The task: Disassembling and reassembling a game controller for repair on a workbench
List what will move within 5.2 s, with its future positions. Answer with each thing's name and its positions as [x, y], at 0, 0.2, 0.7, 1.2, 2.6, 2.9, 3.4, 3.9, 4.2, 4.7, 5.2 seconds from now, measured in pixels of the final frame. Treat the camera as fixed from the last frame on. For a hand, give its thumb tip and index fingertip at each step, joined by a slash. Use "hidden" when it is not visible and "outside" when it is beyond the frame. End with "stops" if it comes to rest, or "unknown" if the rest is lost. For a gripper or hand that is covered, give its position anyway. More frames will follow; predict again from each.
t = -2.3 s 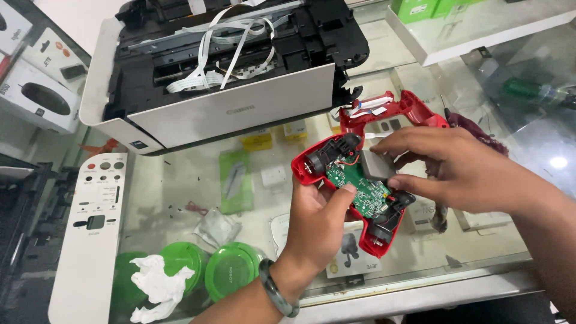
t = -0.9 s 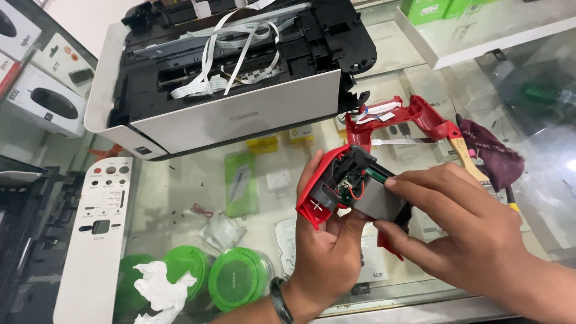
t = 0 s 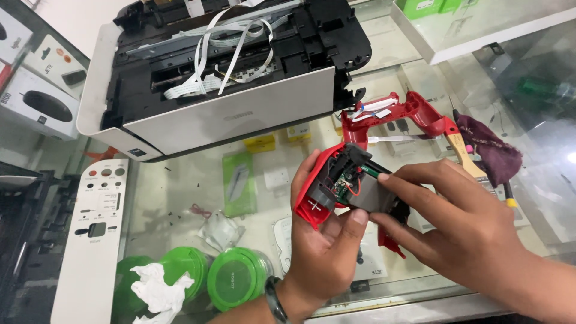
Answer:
open red game controller body with circuit board: [353, 192] [349, 193] [341, 189] [348, 192] [304, 178] [281, 163] [315, 178] [339, 192] stops
gray controller battery: [373, 195] [366, 192] [351, 188] hidden [302, 174] [279, 159] [317, 171] [342, 191] stops
left hand: [359, 213]/[319, 157] [358, 201]/[314, 155] [360, 188]/[341, 150] [363, 207]/[348, 161] [322, 173]/[321, 148] [292, 152]/[290, 132] [332, 169]/[324, 154] [353, 185]/[349, 175] [347, 185]/[344, 170] [352, 194]/[347, 175] [357, 189]/[351, 155]
right hand: [374, 212]/[385, 180] [372, 219]/[376, 177] [372, 196]/[365, 181] [372, 210]/[377, 178] outside/[560, 34] [495, 54]/[492, 55] [423, 102]/[422, 97] [382, 143]/[375, 142] [357, 208]/[355, 175] [358, 212]/[353, 169] [357, 207]/[350, 167]

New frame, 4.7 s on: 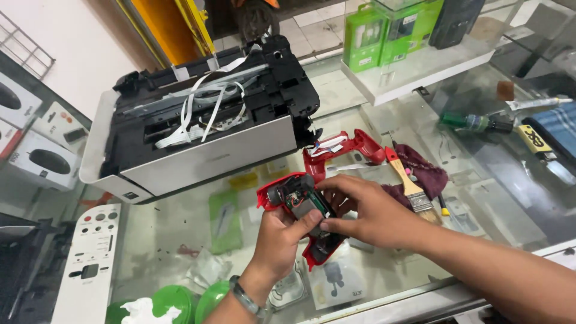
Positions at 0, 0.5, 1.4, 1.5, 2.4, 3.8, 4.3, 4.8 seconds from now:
open red game controller body with circuit board: [304, 214] [305, 213] [314, 208] [314, 208] [322, 219] [311, 192] [274, 171] [278, 170]
red controller back shell: [340, 148] [340, 148] [340, 148] [340, 148] [340, 148] [340, 148] [343, 148] [354, 135]
gray controller battery: [307, 212] [307, 210] [317, 204] [317, 204] [321, 217] [310, 196] [270, 175] [275, 172]
left hand: [317, 212]/[313, 197] [319, 207]/[314, 180] [306, 201]/[293, 176] [304, 201]/[291, 174] [291, 196]/[301, 219] [309, 202]/[284, 181] [264, 176]/[250, 172] [266, 176]/[255, 174]
right hand: [322, 227]/[316, 191] [322, 223]/[315, 190] [329, 203]/[316, 187] [327, 206]/[313, 186] [330, 215]/[320, 195] [381, 120]/[382, 108] [369, 143]/[369, 131] [389, 119]/[380, 117]

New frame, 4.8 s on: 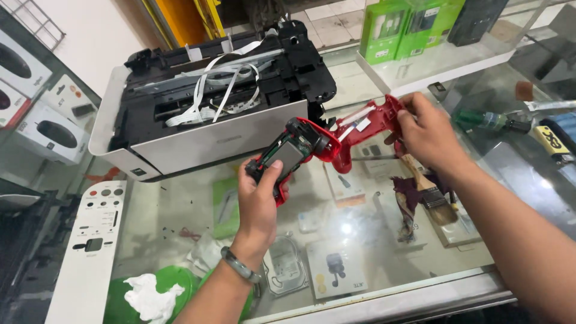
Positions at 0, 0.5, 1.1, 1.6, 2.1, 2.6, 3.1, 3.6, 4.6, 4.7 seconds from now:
open red game controller body with circuit board: [289, 156] [290, 154] [291, 152] [288, 152] [274, 147] [266, 140] [282, 149] [290, 150] [310, 169] [315, 171]
red controller back shell: [367, 126] [370, 119] [365, 118] [334, 142] [336, 135] [344, 184] [345, 216] [345, 216] [386, 192] [381, 194]
gray controller battery: [285, 158] [287, 157] [292, 156] [293, 155] [276, 149] [264, 145] [282, 153] [291, 155] [313, 176] [318, 178]
left hand: [277, 161]/[265, 160] [276, 163]/[263, 158] [281, 164]/[265, 159] [283, 164]/[265, 158] [265, 159]/[249, 156] [252, 156]/[236, 152] [271, 162]/[254, 156] [280, 164]/[262, 154] [301, 182]/[280, 164] [307, 186]/[285, 166]
right hand: [404, 112]/[394, 109] [411, 104]/[392, 95] [416, 130]/[404, 107] [346, 195]/[342, 135] [356, 176]/[367, 150] [372, 202]/[369, 184] [367, 176]/[367, 173] [323, 215]/[313, 210] [380, 162]/[372, 161] [371, 170]/[368, 165]

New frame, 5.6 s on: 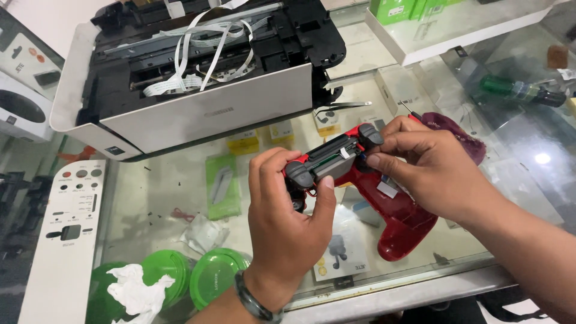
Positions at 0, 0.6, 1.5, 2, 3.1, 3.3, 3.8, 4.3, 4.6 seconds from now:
open red game controller body with circuit board: [330, 162] [332, 161] [333, 163] [329, 164] [318, 159] [317, 159] [319, 160] stops
red controller back shell: [387, 198] [382, 198] [382, 197] [378, 198] [370, 192] stops
gray controller battery: [335, 170] [335, 169] [337, 172] [332, 171] [321, 165] [320, 164] [324, 166] [327, 168] [329, 167]
left hand: [324, 180]/[296, 154] [326, 181]/[300, 155] [327, 183]/[302, 158] [324, 182]/[299, 155] [313, 173]/[287, 150] [310, 173]/[286, 150] [314, 174]/[290, 152] [319, 177]/[293, 153] [320, 178]/[296, 156]
right hand: [371, 160]/[369, 166] [367, 159]/[363, 167] [366, 160]/[373, 173] [359, 159]/[362, 172] [364, 152]/[360, 153] [362, 151]/[361, 148] [360, 159]/[373, 144] [359, 156]/[379, 151] [357, 156]/[380, 153]

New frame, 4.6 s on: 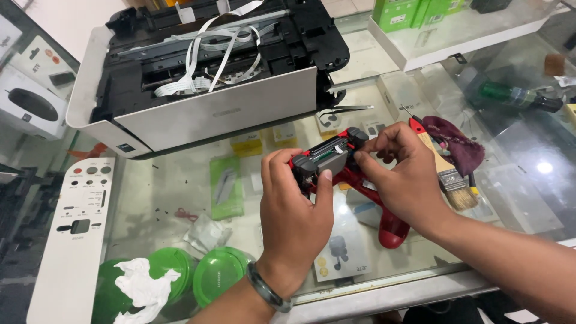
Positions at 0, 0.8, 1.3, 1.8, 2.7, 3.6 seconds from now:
open red game controller body with circuit board: [326, 157] [328, 159] [332, 161] [329, 165] [320, 156] [312, 143]
red controller back shell: [369, 189] [369, 189] [369, 189] [369, 189] [368, 186] [364, 162]
gray controller battery: [332, 164] [337, 165] [341, 166] [339, 171] [327, 162] [321, 149]
left hand: [324, 174]/[301, 153] [331, 176]/[310, 157] [335, 182]/[321, 155] [335, 181]/[318, 160] [320, 172]/[302, 148] [313, 161]/[287, 141]
right hand: [359, 155]/[382, 152] [360, 155]/[378, 151] [363, 155]/[383, 152] [361, 155]/[381, 158] [379, 178]/[378, 178] [369, 132]/[351, 142]

